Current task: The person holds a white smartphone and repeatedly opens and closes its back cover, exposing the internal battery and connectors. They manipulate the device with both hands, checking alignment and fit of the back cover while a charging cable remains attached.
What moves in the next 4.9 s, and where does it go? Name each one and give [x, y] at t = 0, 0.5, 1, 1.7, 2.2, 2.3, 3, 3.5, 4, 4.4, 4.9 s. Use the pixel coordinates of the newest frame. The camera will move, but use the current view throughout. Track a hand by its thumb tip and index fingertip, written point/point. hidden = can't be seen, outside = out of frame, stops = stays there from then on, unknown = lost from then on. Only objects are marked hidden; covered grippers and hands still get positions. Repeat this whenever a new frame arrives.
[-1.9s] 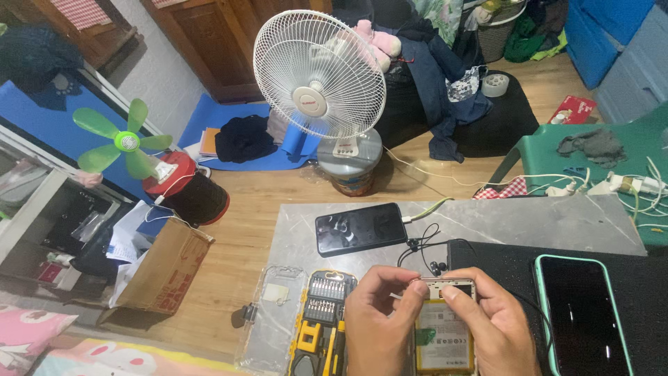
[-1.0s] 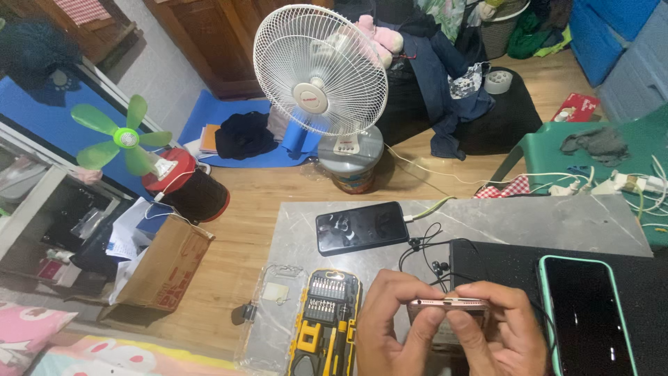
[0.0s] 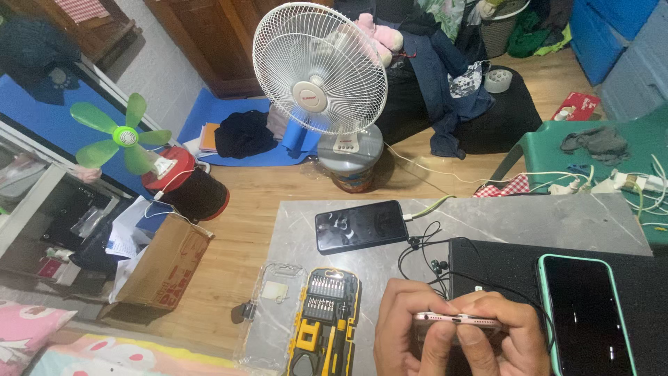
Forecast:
white smartphone with exposed battery: [454, 329] [455, 328] [455, 331] [446, 318] [442, 319] [438, 333] [433, 346] [413, 302] [414, 297] [412, 293] [407, 293]
left hand: [451, 322]/[447, 309] [447, 329]/[444, 305] [451, 326]/[446, 307] [438, 308]/[436, 297] [403, 281]/[428, 279] [409, 286]/[438, 287] [386, 320]/[446, 291] [378, 294]/[389, 250] [371, 269]/[404, 253] [378, 280]/[367, 248] [404, 282]/[357, 244]
right hand: [464, 324]/[475, 307] [459, 329]/[478, 301] [461, 325]/[478, 302] [451, 313]/[465, 294] [457, 317]/[446, 291] [450, 327]/[432, 300] [440, 355]/[394, 287] [436, 343]/[428, 305] [448, 327]/[434, 298] [459, 313]/[449, 289] [452, 326]/[443, 294]

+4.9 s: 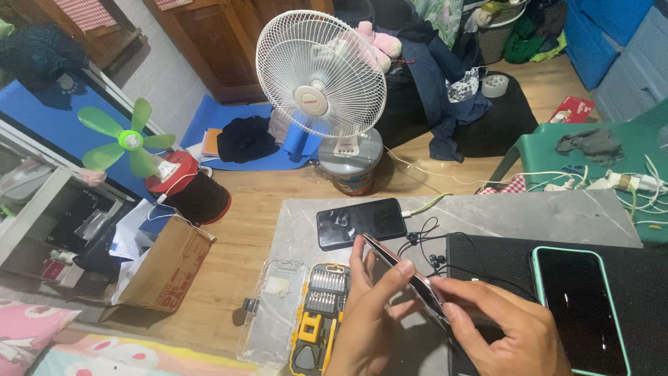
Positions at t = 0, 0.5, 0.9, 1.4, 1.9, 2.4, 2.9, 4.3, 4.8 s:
white smartphone with exposed battery: [405, 279] [401, 275] [400, 273] [400, 271] [424, 272] [433, 299] [427, 310] [441, 306] [439, 303]
left hand: [402, 266]/[357, 235] [425, 276]/[364, 226] [424, 276]/[360, 224] [420, 272]/[359, 225] [445, 295]/[381, 224] [445, 361]/[443, 255] [431, 287]/[452, 303] [456, 340]/[446, 281] [458, 334]/[442, 273]
right hand: [447, 308]/[439, 278] [451, 317]/[440, 284] [447, 316]/[440, 289] [448, 312]/[439, 288] [463, 301]/[453, 269] [483, 287]/[464, 286] [481, 273]/[463, 288] [479, 298]/[483, 279] [473, 317]/[479, 282]

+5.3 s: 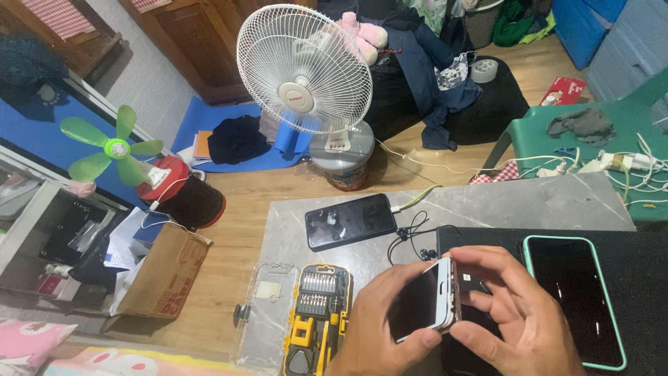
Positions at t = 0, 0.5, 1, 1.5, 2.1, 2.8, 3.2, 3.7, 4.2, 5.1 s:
white smartphone with exposed battery: [425, 303] [427, 310] [435, 304] [434, 308] [422, 313] [414, 320] [419, 320] [433, 320] [432, 325] [433, 330]
left hand: [438, 338]/[430, 265] [431, 350]/[430, 275] [419, 339]/[436, 282] [426, 343]/[445, 288] [415, 302]/[449, 294] [385, 267]/[459, 309] [386, 269]/[459, 319] [394, 272]/[469, 306] [424, 285]/[416, 247] [419, 285]/[426, 269]
right hand: [455, 322]/[458, 256] [458, 323]/[461, 269] [462, 301]/[466, 267] [463, 295]/[463, 268] [467, 285]/[462, 264] [457, 281]/[455, 271] [462, 284]/[459, 270] [466, 277]/[466, 270] [464, 282]/[463, 273] [457, 289]/[457, 280]

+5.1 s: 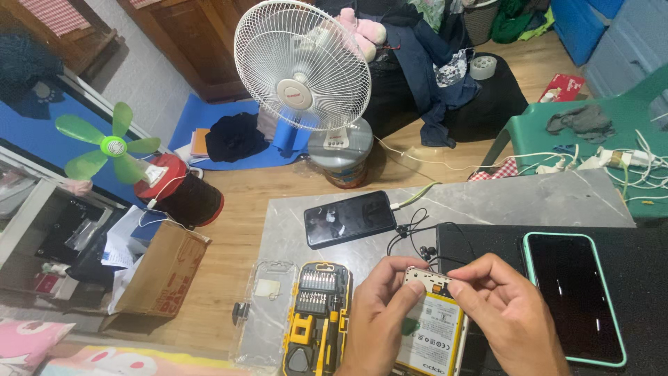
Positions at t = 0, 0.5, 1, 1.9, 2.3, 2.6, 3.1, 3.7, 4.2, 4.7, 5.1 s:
white smartphone with exposed battery: [432, 329] [434, 333] [434, 335] [432, 331] [429, 333] [429, 333] [436, 335] [440, 340] [454, 336] stops
left hand: [418, 284]/[425, 268] [416, 279]/[423, 275] [414, 285]/[423, 279] [403, 274]/[417, 266] [428, 283]/[424, 278] [425, 280]/[421, 280] [439, 297]/[434, 277] [442, 295]/[437, 290] [423, 281]/[432, 296] [428, 282]/[435, 304] [427, 287]/[434, 305]
right hand: [456, 288]/[456, 278] [459, 290]/[459, 282] [455, 295]/[450, 286] [470, 289]/[443, 279] [466, 290]/[449, 287] [466, 296]/[449, 285] [459, 298]/[452, 283] [460, 300]/[455, 293] [471, 282]/[458, 288] [456, 287]/[445, 283] [459, 290]/[450, 290]

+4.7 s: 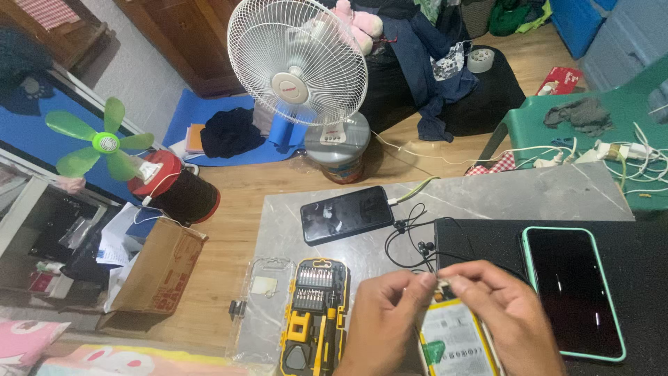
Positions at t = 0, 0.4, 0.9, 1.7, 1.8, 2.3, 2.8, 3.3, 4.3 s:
white smartphone with exposed battery: [454, 336] [453, 339] [453, 339] [453, 341] [455, 340] [435, 325] [430, 310] [431, 304] [432, 297]
left hand: [428, 280]/[435, 302] [427, 284]/[434, 302] [426, 285]/[431, 298] [430, 291]/[435, 302] [432, 290]/[437, 300] [418, 279]/[422, 275] [412, 273]/[416, 268] [427, 287]/[424, 278] [439, 286]/[432, 276]
right hand: [457, 284]/[445, 279] [459, 287]/[450, 287] [457, 286]/[447, 286] [458, 289]/[452, 290] [461, 289]/[455, 289] [462, 295]/[451, 285] [453, 296]/[444, 277] stops

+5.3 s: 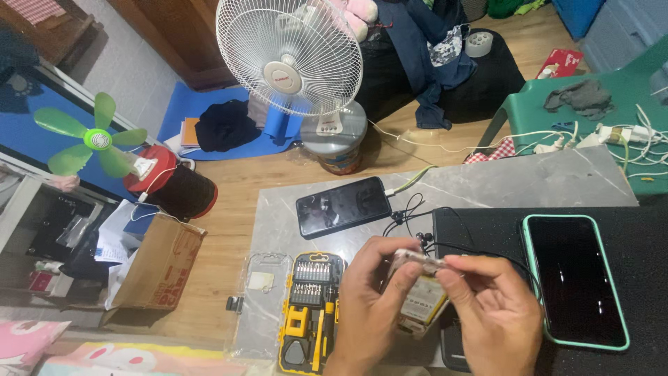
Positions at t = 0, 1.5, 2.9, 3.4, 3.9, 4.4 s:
white smartphone with exposed battery: [420, 295] [399, 249] [404, 257] [419, 259] [419, 271] [417, 278]
left hand: [418, 265]/[415, 246] [341, 230]/[395, 216] [350, 239]/[404, 228] [359, 239]/[420, 245] [425, 301]/[416, 272] [416, 305]/[417, 281]
right hand: [446, 276]/[452, 261] [441, 282]/[449, 251] [432, 289]/[446, 270] [450, 276]/[466, 262] [441, 289]/[459, 274] [444, 292]/[455, 275]

